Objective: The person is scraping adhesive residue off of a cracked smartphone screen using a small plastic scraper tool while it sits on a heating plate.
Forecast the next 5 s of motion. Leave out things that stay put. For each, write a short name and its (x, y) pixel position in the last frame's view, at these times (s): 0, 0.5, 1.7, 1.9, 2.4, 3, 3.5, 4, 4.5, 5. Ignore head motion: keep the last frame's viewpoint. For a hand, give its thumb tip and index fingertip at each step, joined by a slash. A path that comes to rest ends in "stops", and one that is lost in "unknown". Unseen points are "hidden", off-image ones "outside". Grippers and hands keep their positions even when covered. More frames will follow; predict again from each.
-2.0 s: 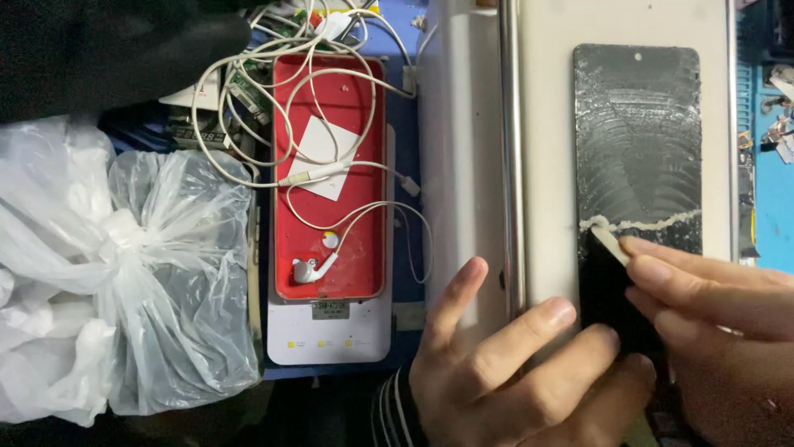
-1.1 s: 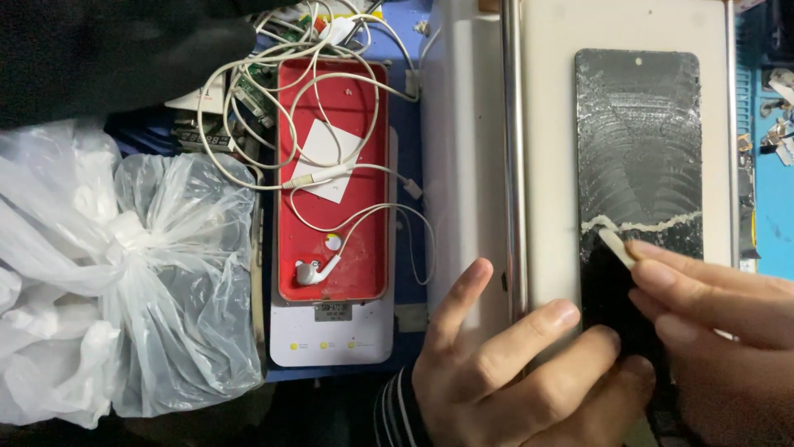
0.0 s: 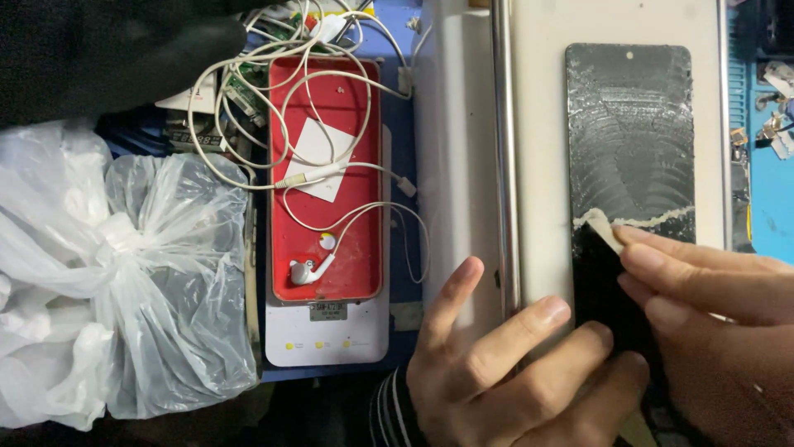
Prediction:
slim metal spatula scraper: (607, 232) (609, 234) (624, 258) (625, 259) (619, 256) (619, 248) (616, 248) (622, 253) (630, 259) (625, 249)
left hand: (629, 350)/(637, 351) (630, 356)/(642, 357) (635, 355)/(647, 359) (632, 352)/(643, 359) (625, 351)/(639, 355) (628, 349)/(646, 354) (640, 356)/(653, 356) (640, 357)/(652, 361) (650, 353)/(655, 360) (638, 352)/(646, 360)
right hand: (626, 306)/(608, 272) (656, 307)/(637, 271) (682, 314)/(663, 308) (643, 320)/(654, 343) (679, 326)/(653, 284) (671, 313)/(657, 313) (670, 309)/(652, 311) (682, 323)/(654, 298) (682, 322)/(663, 289) (660, 313)/(665, 346)

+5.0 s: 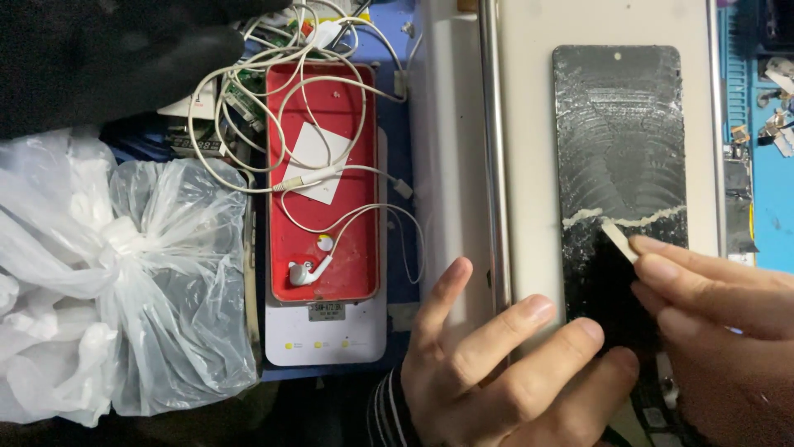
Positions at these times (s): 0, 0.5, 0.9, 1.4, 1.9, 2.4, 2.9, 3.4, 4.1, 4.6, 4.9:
slim metal spatula scraper: (620, 241) (620, 238) (625, 235) (620, 231) (623, 230) (623, 227) (623, 225) (622, 223) (632, 257) (625, 224) (625, 232)
right hand: (656, 305)/(661, 339) (681, 302)/(653, 286) (650, 319)/(627, 286) (641, 305)/(629, 258) (686, 307)/(657, 272) (581, 333)/(567, 295) (682, 303)/(652, 250) (676, 300)/(658, 273) (695, 330)/(669, 285) (683, 295)/(672, 302) (673, 306)/(656, 274)

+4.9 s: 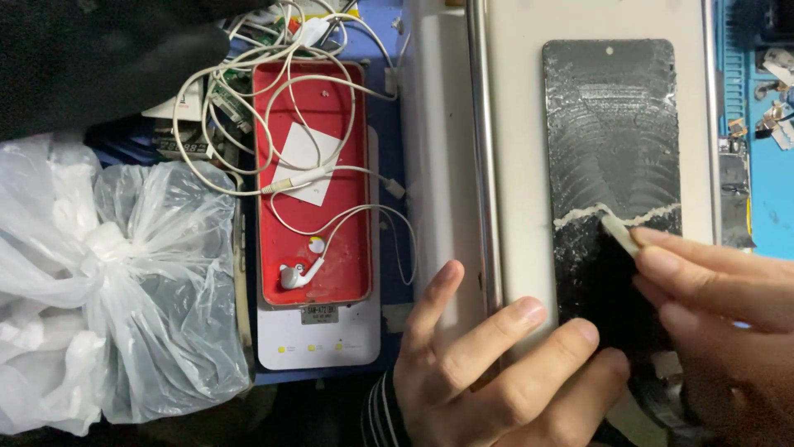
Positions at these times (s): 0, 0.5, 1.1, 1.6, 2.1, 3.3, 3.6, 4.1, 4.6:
slim metal spatula scraper: (622, 236) (626, 241) (629, 247) (622, 240) (621, 241) (621, 240) (623, 251) (628, 255) (633, 257)
left hand: (621, 347)/(626, 355) (619, 349)/(624, 357) (622, 357)/(647, 374) (618, 361)/(661, 361) (621, 356)/(667, 359) (622, 359)/(664, 363) (631, 361)/(668, 361) stops
right hand: (669, 311)/(652, 278) (664, 305)/(655, 315) (687, 300)/(669, 321) (687, 308)/(659, 276) (688, 309)/(655, 309) (686, 313)/(657, 279) (673, 299)/(654, 283) (674, 306)/(662, 282) (687, 317)/(670, 315)

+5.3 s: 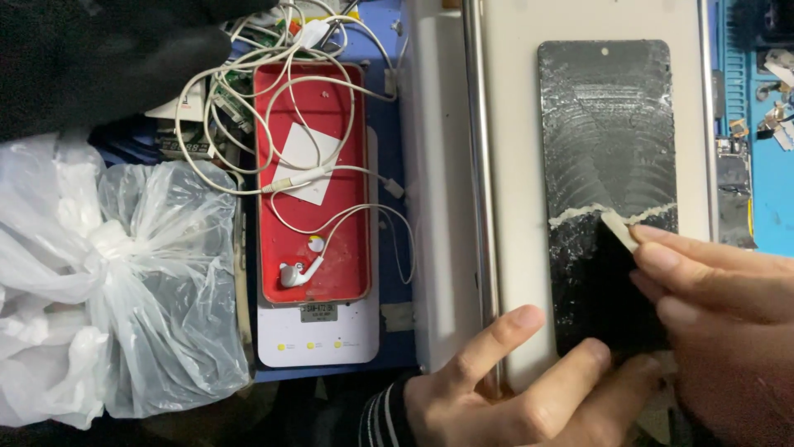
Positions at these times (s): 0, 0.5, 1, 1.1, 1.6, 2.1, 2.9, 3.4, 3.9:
slim metal spatula scraper: (620, 231) (619, 231) (613, 223) (624, 246) (626, 243) (630, 248) (631, 245) (619, 247) (623, 258)
right hand: (642, 300)/(675, 354) (677, 284)/(652, 267) (668, 289)/(651, 287) (683, 309)/(655, 268) (691, 308)/(663, 298) (695, 313)/(658, 264) (678, 294)/(650, 293) (683, 312)/(655, 270) (691, 327)/(663, 285)

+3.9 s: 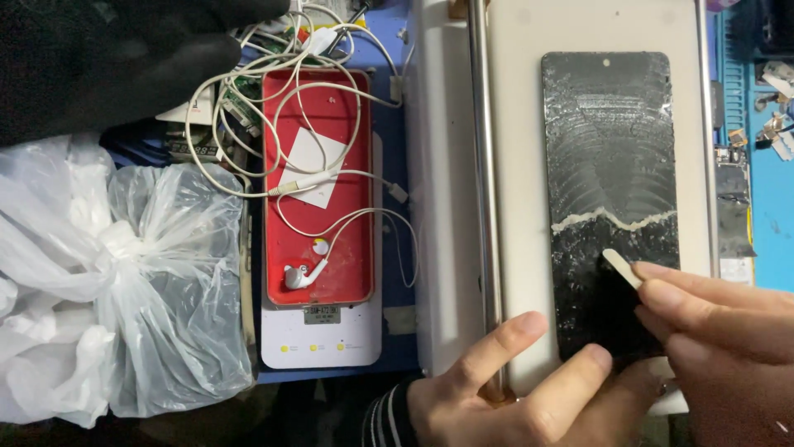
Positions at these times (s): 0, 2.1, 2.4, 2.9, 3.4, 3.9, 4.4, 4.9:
slim metal spatula scraper: (623, 269) (664, 403) (644, 378) (669, 413) (641, 413) (636, 432) (567, 312) (621, 284)
left hand: (627, 364)/(661, 358) (511, 416)/(522, 415) (516, 416)/(525, 405) (512, 417)/(534, 411) (530, 428)/(548, 407) (531, 427)/(546, 407) (600, 414)/(613, 415) (635, 395)/(668, 403)
right hand: (690, 338)/(662, 297) (510, 355)/(531, 345) (501, 348)/(532, 334) (542, 357)/(569, 389) (551, 366)/(559, 359) (535, 399)/(534, 372) (625, 375)/(606, 348) (676, 338)/(662, 325)

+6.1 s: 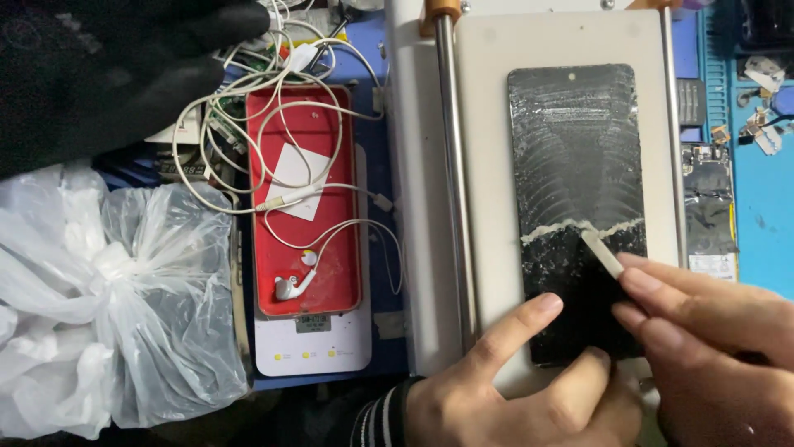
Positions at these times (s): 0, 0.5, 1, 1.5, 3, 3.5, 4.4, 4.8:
slim metal spatula scraper: (603, 253) (592, 243) (595, 238) (601, 229) (599, 228) (601, 226) (607, 238) (600, 221)
left hand: (596, 355)/(633, 373) (594, 362)/(629, 375) (596, 356)/(633, 373) (598, 355)/(631, 368) (608, 366)/(639, 368) (604, 358)/(643, 363) (608, 363)/(637, 371) (617, 369)/(648, 364)
right hand: (665, 327)/(635, 283) (631, 313)/(629, 299) (649, 305)/(640, 295) (655, 296)/(638, 270) (641, 296)/(669, 318) (650, 301)/(662, 308) (664, 290)/(645, 284) (656, 286)/(645, 299)

